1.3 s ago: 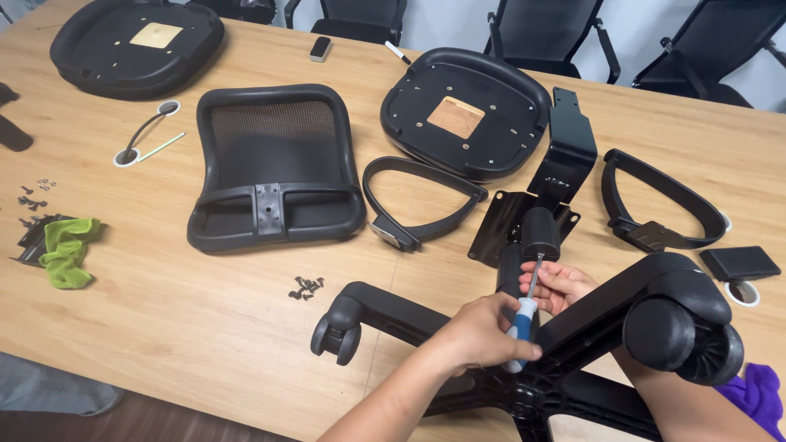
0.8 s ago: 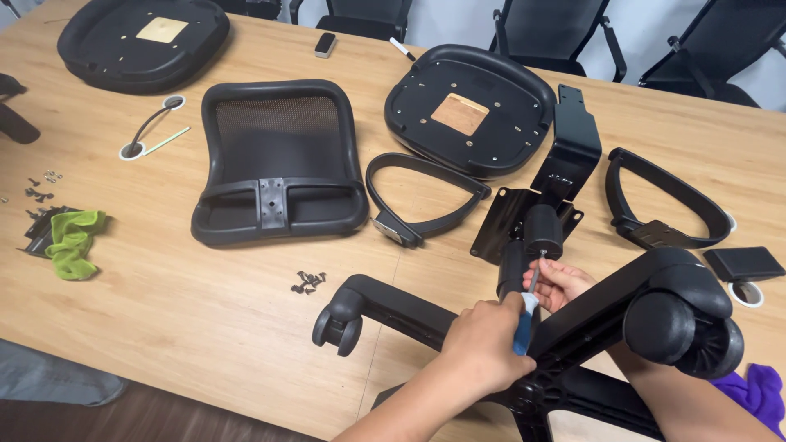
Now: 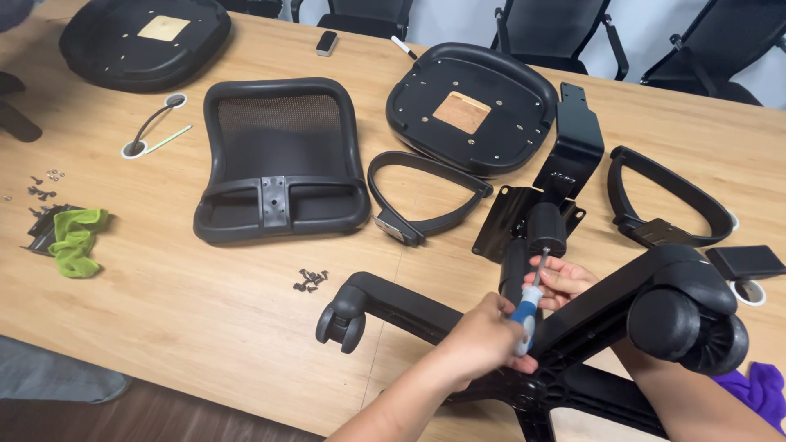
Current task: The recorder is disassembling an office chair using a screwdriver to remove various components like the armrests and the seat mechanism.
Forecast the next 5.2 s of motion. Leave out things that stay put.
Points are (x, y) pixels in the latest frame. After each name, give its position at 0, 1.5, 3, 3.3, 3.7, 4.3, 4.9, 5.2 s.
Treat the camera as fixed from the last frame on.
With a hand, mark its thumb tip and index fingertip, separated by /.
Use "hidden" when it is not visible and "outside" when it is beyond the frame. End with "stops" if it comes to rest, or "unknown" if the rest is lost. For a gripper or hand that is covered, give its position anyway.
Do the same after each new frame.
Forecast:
blue and white screwdriver: (529, 304) (525, 296) (528, 292) (521, 291) (511, 298) (497, 296) (487, 247) (489, 244)
left hand: (525, 328)/(515, 316) (525, 325)/(499, 305) (515, 300)/(498, 285) (537, 318)/(511, 288) (503, 294)/(504, 297) (481, 284)/(484, 287) (482, 249)/(478, 246) (491, 246)/(485, 243)

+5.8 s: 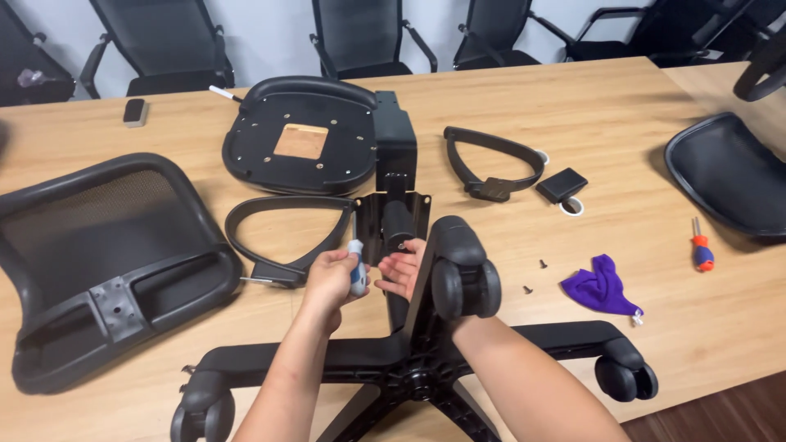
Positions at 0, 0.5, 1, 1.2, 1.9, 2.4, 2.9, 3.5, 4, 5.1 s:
blue and white screwdriver: (356, 250) (356, 250) (354, 246) (355, 246) (350, 247) (350, 245) (349, 243) (345, 240) (297, 244) (365, 226)
wheeled chair base with column and seat mechanism: (400, 307) (400, 307) (400, 307) (400, 307) (400, 307) (400, 307) (400, 307) (400, 307) (401, 296) (404, 288)
small silver screw: (402, 246) (402, 246) (402, 246) (402, 246) (402, 246) (403, 241) (400, 246) hidden hidden (328, 316)
left hand: (355, 254)/(353, 252) (355, 253)/(351, 250) (356, 253)/(349, 250) (357, 251)/(350, 249) (355, 253)/(346, 249) (355, 253)/(347, 250) (354, 253)/(344, 248) (350, 249)/(343, 245) (307, 252)/(311, 246) (381, 226)/(383, 234)
right hand: (403, 244)/(396, 251) (401, 241)/(400, 251) (406, 245)/(401, 250) (407, 245)/(400, 252) (406, 244)/(401, 253) (407, 242)/(404, 249) (409, 244)/(401, 248) (407, 251)/(407, 254) (413, 211)/(400, 229) (406, 205)/(408, 219)

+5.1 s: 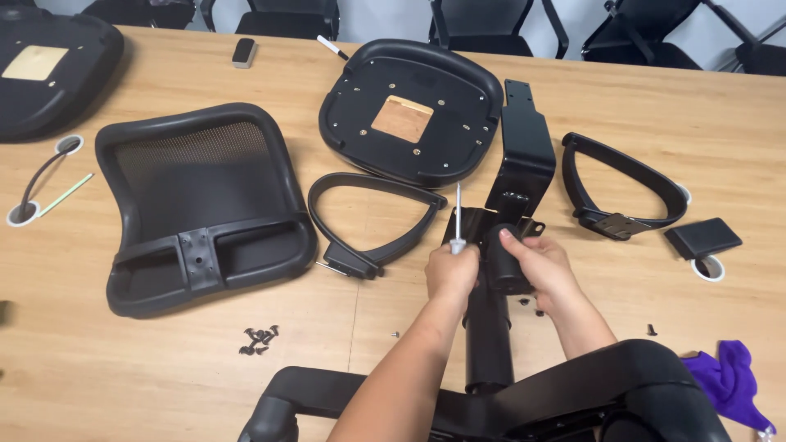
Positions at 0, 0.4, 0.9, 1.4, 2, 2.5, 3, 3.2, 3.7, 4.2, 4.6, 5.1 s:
blue and white screwdriver: (458, 244) (462, 234) (468, 235) (468, 239) (451, 218) (462, 220) (461, 221) stops
black cylindrical tension knob: (506, 259) (498, 258) (504, 261) (500, 267) (503, 260) (489, 263) (502, 264) (503, 263) (503, 266) stops
left hand: (478, 250)/(476, 259) (487, 224)/(485, 243) (487, 242)/(486, 250) (498, 234)/(489, 253) (482, 224)/(473, 229) (485, 168)/(493, 206) (499, 175)/(487, 223) (500, 181)/(488, 226) stops
right hand: (512, 231)/(507, 244) (529, 236)/(505, 248) (500, 249)/(510, 255) (509, 243)/(490, 256) (512, 244)/(493, 249) (509, 245)/(478, 253) (521, 244)/(492, 252) (523, 239)/(491, 248) (516, 237)/(483, 250) (517, 248)/(498, 258) (493, 243)/(483, 261) (511, 244)/(494, 259)

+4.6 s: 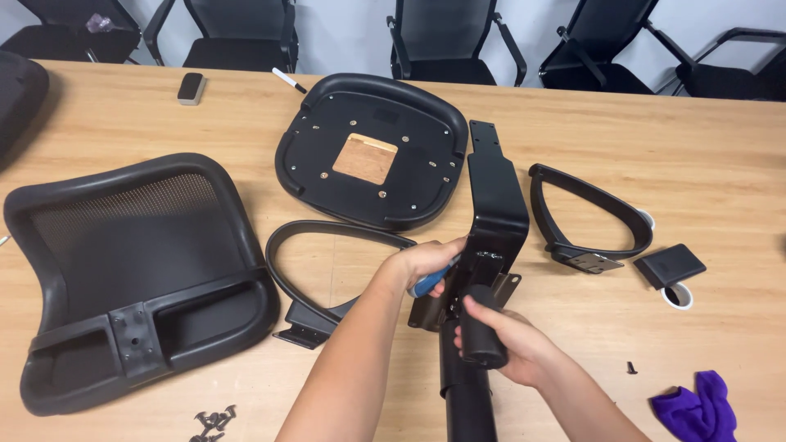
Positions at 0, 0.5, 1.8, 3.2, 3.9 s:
blue and white screwdriver: (434, 279) (434, 279) (418, 289) (434, 285) (432, 285)
wheeled chair base with column and seat mechanism: (465, 394) (467, 394) (453, 382) (469, 399) (465, 397)
left hand: (471, 233)/(466, 275) (472, 235)/(463, 278) (446, 247)/(453, 283) (472, 240)/(467, 277) (470, 240)/(463, 279)
right hand: (472, 302)/(462, 318) (491, 301)/(473, 314) (487, 304)/(456, 320) (489, 301)/(459, 309) (499, 307)/(469, 315)

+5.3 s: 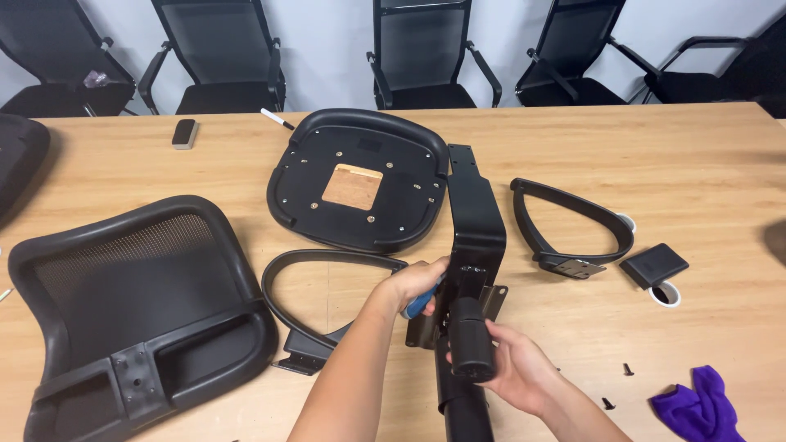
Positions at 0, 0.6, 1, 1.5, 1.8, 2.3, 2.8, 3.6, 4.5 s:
black cylindrical tension knob: (470, 340) (474, 340) (472, 338) (467, 334) (470, 335) (477, 342) (480, 342) (486, 359) (479, 363)
wheeled chair base with column and seat mechanism: (462, 405) (459, 406) (467, 404) (464, 404) (468, 406) (469, 412) (471, 409) (471, 412) (473, 420)
right hand: (488, 319)/(461, 327) (488, 309)/(460, 325) (475, 297)/(447, 318) (463, 320)/(458, 324) (456, 323)/(450, 329) (464, 321)/(454, 327) (485, 319)/(464, 330) (485, 344)/(475, 349) (485, 327)/(459, 353)

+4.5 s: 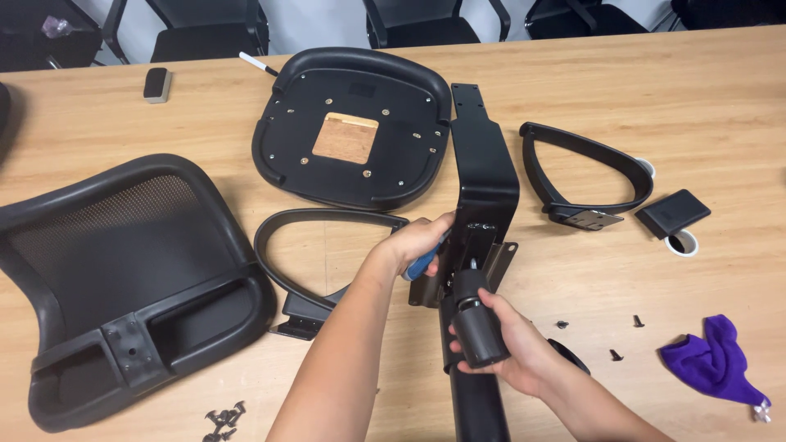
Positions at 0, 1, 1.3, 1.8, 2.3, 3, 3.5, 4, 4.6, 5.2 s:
blue and white screwdriver: (424, 260) (424, 264) (423, 265) (428, 260) (429, 260) (429, 261) (429, 257) (431, 255) (428, 236) (441, 219)
black cylindrical tension knob: (478, 325) (481, 341) (505, 377) (582, 323) (554, 249) (541, 251) (538, 260) (541, 260) stops
wheeled chair base with column and seat mechanism: (472, 381) (470, 394) (462, 374) (474, 367) (476, 359) (479, 356) (475, 353) (475, 352) (472, 358) (476, 360)
left hand: (457, 209)/(454, 249) (458, 212)/(456, 251) (457, 211)/(453, 250) (459, 208)/(458, 248) (456, 212)/(459, 247) (454, 209)/(458, 245) (452, 205)/(455, 245) (455, 201)/(465, 242) (448, 187)/(448, 230) (454, 171)/(465, 214)
right hand: (484, 289)/(457, 316) (482, 302)/(458, 324) (495, 340)/(483, 359) (590, 294)/(557, 303) (550, 239)/(549, 227) (516, 246)/(545, 240) (522, 275)/(539, 244) (504, 245)/(503, 263) (479, 275)/(474, 289) (481, 271)/(472, 279)

